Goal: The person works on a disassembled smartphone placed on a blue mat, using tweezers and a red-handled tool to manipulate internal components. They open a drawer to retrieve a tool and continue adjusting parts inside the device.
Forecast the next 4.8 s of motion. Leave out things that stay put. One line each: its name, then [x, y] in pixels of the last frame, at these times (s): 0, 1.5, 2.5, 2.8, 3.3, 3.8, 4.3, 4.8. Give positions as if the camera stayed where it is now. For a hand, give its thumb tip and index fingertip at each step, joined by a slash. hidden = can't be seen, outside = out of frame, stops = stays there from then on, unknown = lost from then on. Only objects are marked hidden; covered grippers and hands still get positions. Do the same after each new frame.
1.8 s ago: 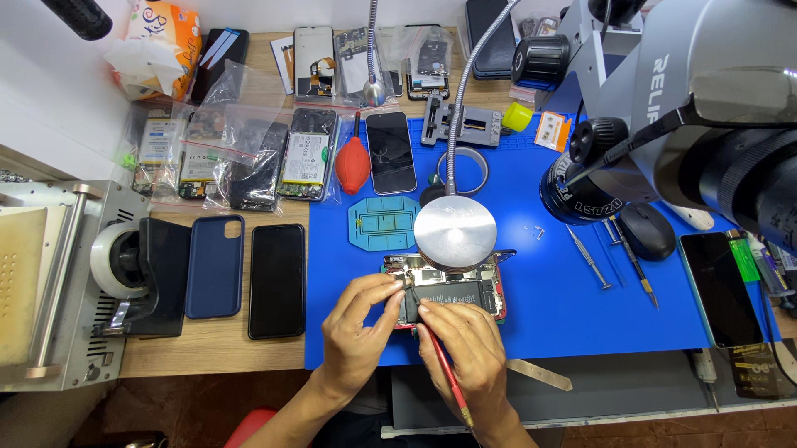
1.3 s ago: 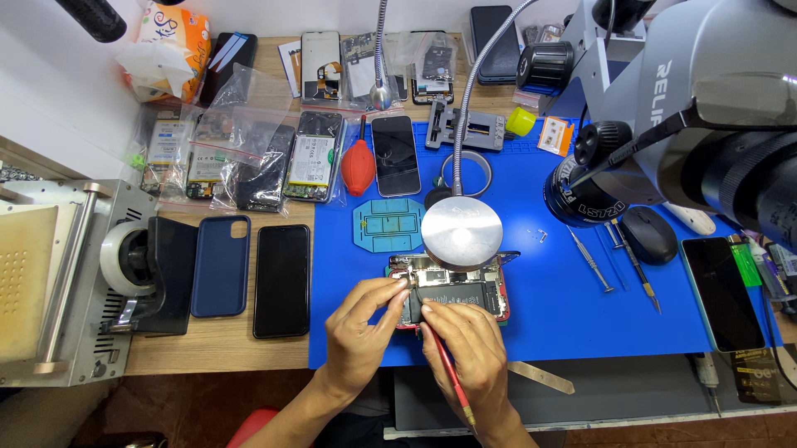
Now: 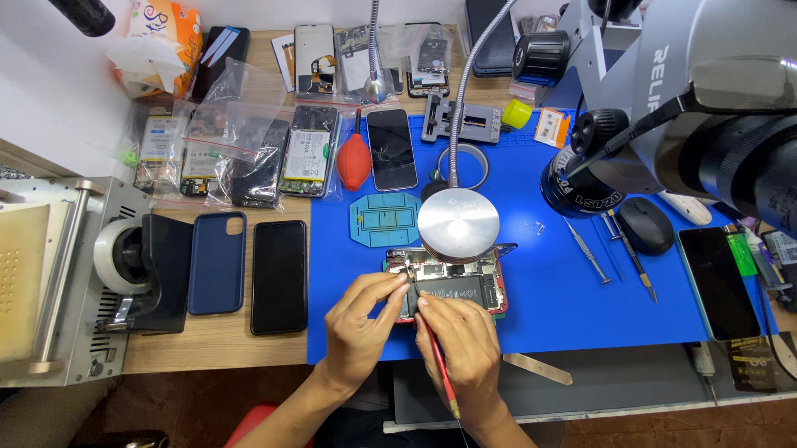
red-handled precision tool: [440, 361] [448, 363] [445, 366] [445, 368] [446, 370] [460, 379] [533, 401] [614, 314]
small dark phone component: [410, 275] [413, 277] [411, 276] [411, 276] [412, 276] [406, 283] [465, 340] [549, 258]
left hand: [404, 289]/[404, 279] [406, 289]/[405, 279] [405, 289]/[404, 278] [406, 288]/[405, 277] [406, 289]/[405, 277] [401, 293]/[400, 283] [450, 345]/[457, 342] [372, 296]/[379, 286]
right hand: [420, 314]/[420, 303] [423, 315]/[423, 303] [422, 313]/[422, 303] [422, 313]/[422, 303] [424, 313]/[420, 302] [432, 327]/[433, 311] [469, 346]/[469, 331] [561, 273]/[561, 263]

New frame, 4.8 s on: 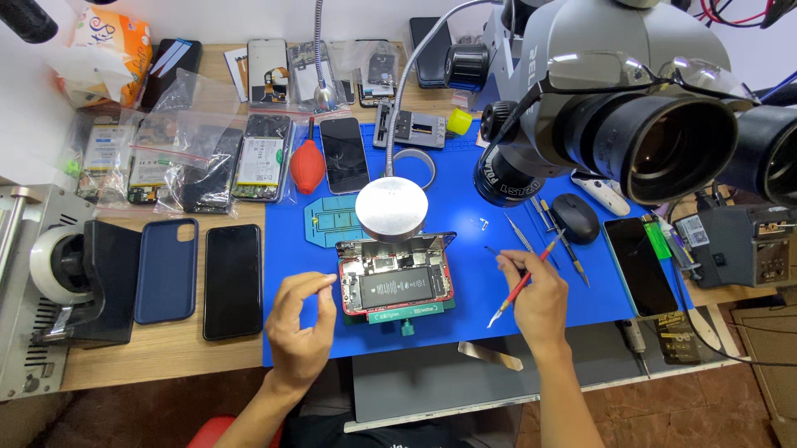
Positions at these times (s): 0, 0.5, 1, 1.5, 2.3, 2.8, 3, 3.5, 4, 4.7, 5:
red-handled precision tool: [526, 279] [500, 220] [558, 240] [590, 239] [540, 217] [532, 229] stops
small dark phone component: [491, 250] hidden hidden hidden hidden hidden hidden [480, 204] stops
left hand: [323, 289]/[330, 279] [306, 285]/[314, 274] [303, 282]/[310, 271] [296, 282]/[305, 272] [311, 286]/[314, 273] [314, 285]/[317, 271] [312, 283]/[317, 269] [358, 295]/[358, 275] [369, 299]/[364, 266] [357, 299]/[356, 278] [338, 287]/[342, 277]
right hand: [501, 263]/[501, 254] [495, 205]/[513, 220] [541, 224]/[537, 206] [583, 271]/[582, 249] [542, 242]/[547, 228] [525, 245]/[532, 242] [538, 234]/[541, 232] [466, 278]/[465, 274] [417, 291]/[420, 287] [505, 275]/[523, 298] [476, 284]/[471, 272]

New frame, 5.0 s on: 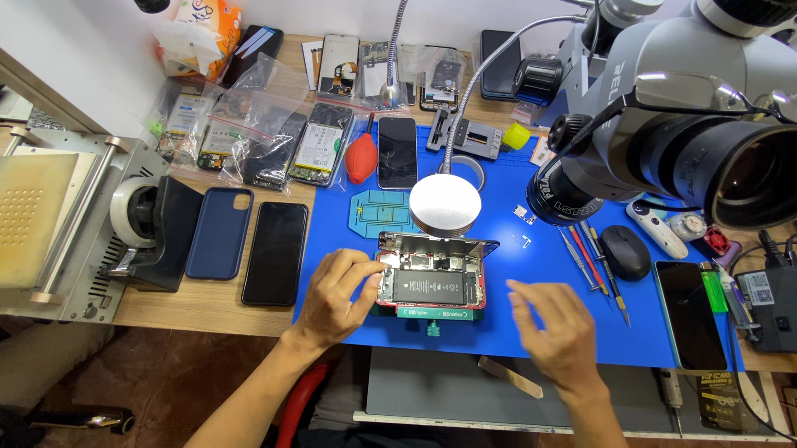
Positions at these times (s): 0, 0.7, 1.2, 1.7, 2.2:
left hand: [377, 275]/[382, 267] [351, 271]/[360, 254] [356, 270]/[368, 258] [366, 272]/[377, 274] [366, 272]/[377, 274]
right hand: [514, 297]/[510, 284] [426, 281]/[412, 266] [424, 288]/[411, 266] stops

